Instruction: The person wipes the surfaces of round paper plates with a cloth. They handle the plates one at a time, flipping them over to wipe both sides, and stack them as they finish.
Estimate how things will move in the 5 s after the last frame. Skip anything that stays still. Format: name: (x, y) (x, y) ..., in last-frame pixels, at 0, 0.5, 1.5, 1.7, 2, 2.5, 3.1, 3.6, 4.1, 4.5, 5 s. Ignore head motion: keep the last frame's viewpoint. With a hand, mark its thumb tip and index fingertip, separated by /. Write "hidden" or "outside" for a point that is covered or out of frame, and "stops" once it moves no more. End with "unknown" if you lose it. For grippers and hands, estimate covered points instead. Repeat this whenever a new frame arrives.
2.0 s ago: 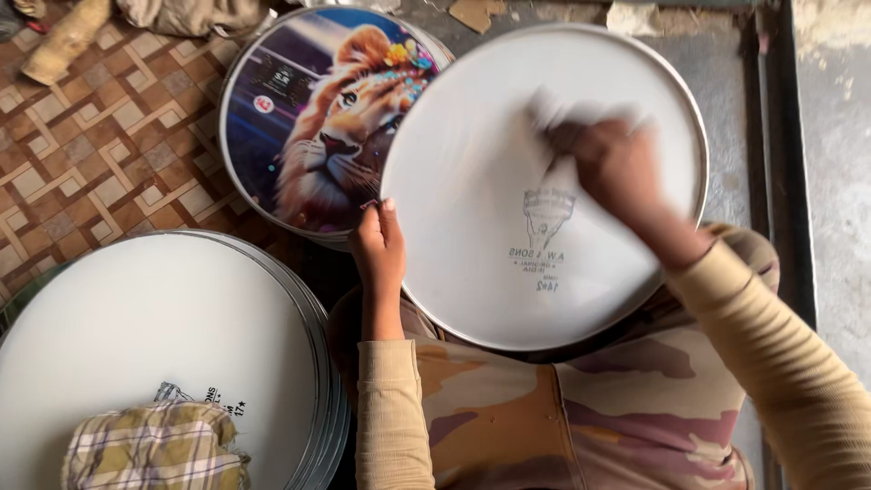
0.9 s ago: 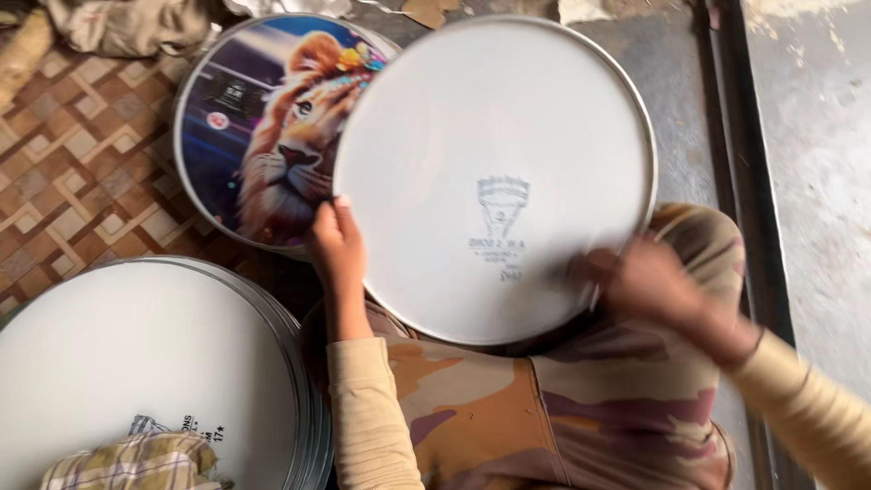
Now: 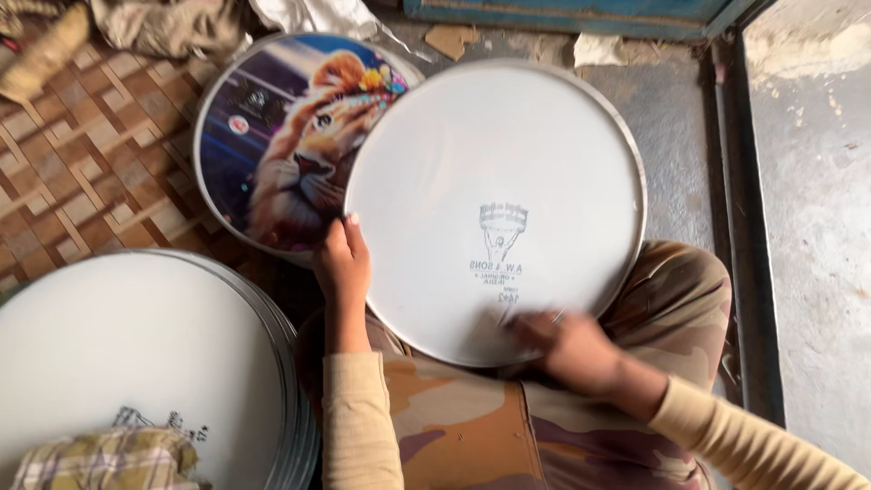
white round plate with black logo: (494, 214) (497, 206) (499, 200) (510, 190) (508, 206) (509, 210) (503, 222) (623, 237) (483, 251) (495, 236) (455, 195)
small grey wiping cloth: (512, 327) (531, 302) (466, 237) (435, 296) (494, 99) (456, 97) (507, 204) hidden hidden hidden (553, 240)
left hand: (353, 216)/(352, 236) (353, 215)/(355, 233) (352, 213)/(356, 231) (355, 211)/(357, 227) (360, 214)/(361, 225) (366, 218)/(364, 226) (353, 245)/(346, 266) (580, 457)/(555, 436) (516, 340)/(464, 302) (339, 235)/(329, 256) (327, 224)/(323, 248)
right hand: (544, 329)/(522, 314) (565, 298)/(545, 286) (492, 258)/(475, 249) (477, 300)/(447, 287) (498, 156)/(480, 145) (468, 158)/(453, 145) (524, 248)/(505, 225) (554, 278)/(550, 249) (520, 243)/(506, 231) (601, 205)/(588, 198) (567, 272)/(546, 250)

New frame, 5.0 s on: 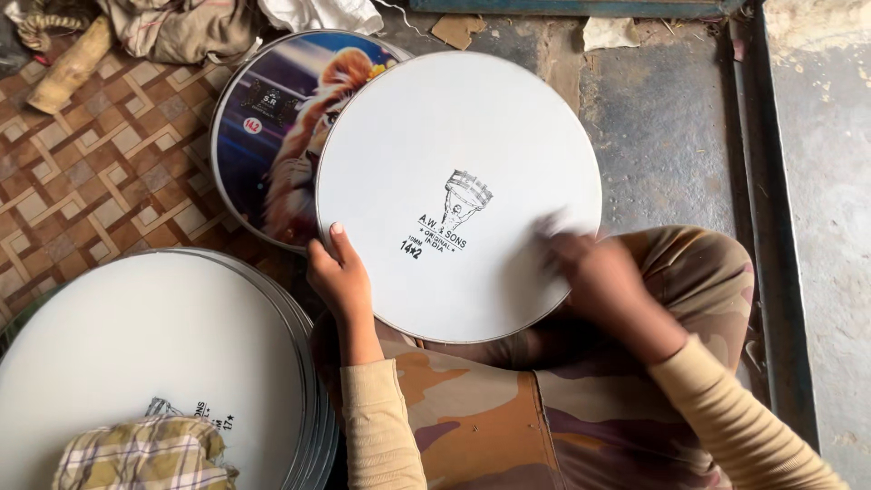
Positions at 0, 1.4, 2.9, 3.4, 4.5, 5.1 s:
white round plate with black logo: (459, 197) (456, 188) (458, 197) (359, 194) hidden hidden
small grey wiping cloth: (553, 240) (406, 110) (478, 280) (576, 192) (549, 199) (558, 206)
blue plate with flower-crowned lion print: (310, 139) (310, 139) (310, 139) (310, 139) (310, 139) (338, 154)
left hand: (337, 225)/(334, 247) (332, 224)/(341, 241) (339, 246)/(338, 249) (292, 328)/(243, 307) (343, 170)/(324, 160) (311, 228)/(293, 234)
right hand: (567, 271)/(545, 250) (421, 128)/(400, 121) (524, 294)/(487, 273) (577, 209)/(581, 181) (559, 213)/(558, 188) (560, 219)/(560, 196)

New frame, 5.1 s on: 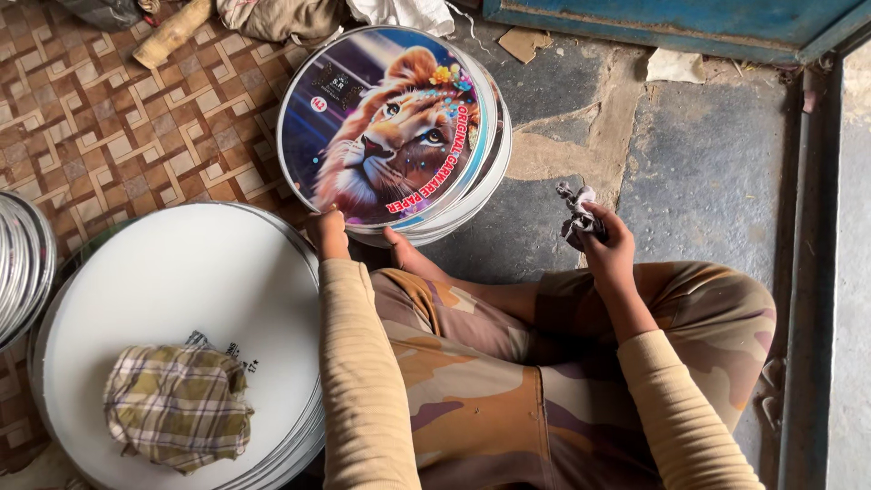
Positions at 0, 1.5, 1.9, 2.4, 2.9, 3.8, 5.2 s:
small grey wiping cloth: (580, 215) (636, 206) (479, 298) (470, 312) (547, 177) (413, 305) (409, 283)
blue plate with flower-crowned lion print: (380, 128) (527, 210) (533, 210) (525, 203) (519, 207) (526, 217) (509, 203)
left hand: (342, 194)/(325, 197) (381, 194)/(388, 197) (391, 187)/(395, 200) (394, 187)/(394, 197) (392, 189)/(395, 192) (415, 189)/(401, 186) (384, 202)/(403, 176)
right hand: (579, 228)/(583, 206) (651, 234)/(650, 205) (492, 329)/(470, 314) (504, 297)/(486, 278) (532, 201)/(525, 181) (438, 337)/(418, 322) (430, 328)/(408, 307)

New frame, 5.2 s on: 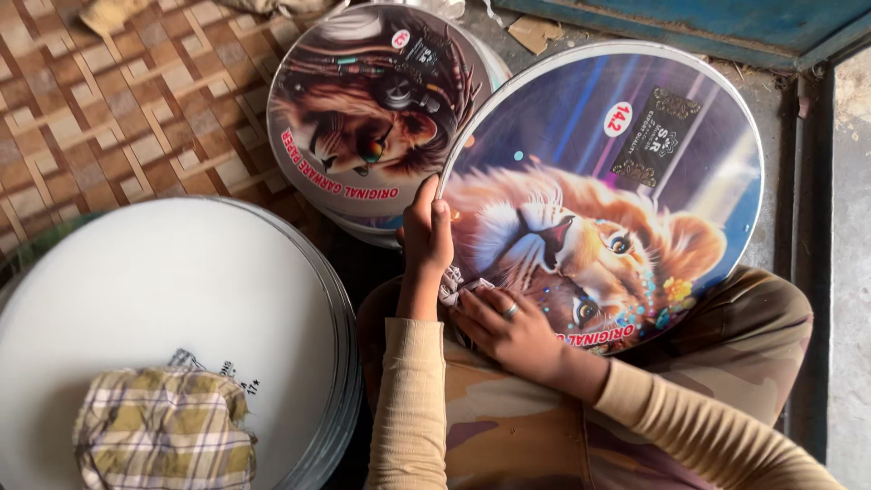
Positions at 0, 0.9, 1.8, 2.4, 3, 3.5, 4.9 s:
small grey wiping cloth: (457, 287) (476, 290) (653, 174) (525, 306) (672, 265) (717, 183) (603, 298)
blue plate with flower-crowned lion print: (599, 199) (608, 183) (604, 197) (601, 190) (589, 206) stops
left hand: (440, 200)/(445, 170) (451, 206)/(441, 175) (467, 203)/(444, 191) (463, 191)/(445, 195) (454, 185)/(442, 196) (456, 185)/(433, 207) (452, 183)/(436, 198)
right hand: (482, 334)/(460, 314) (538, 269)/(505, 273) (652, 191)/(634, 167) (573, 337)/(556, 312) (676, 297)/(663, 271) (732, 215)/(717, 195) (641, 313)/(615, 296)

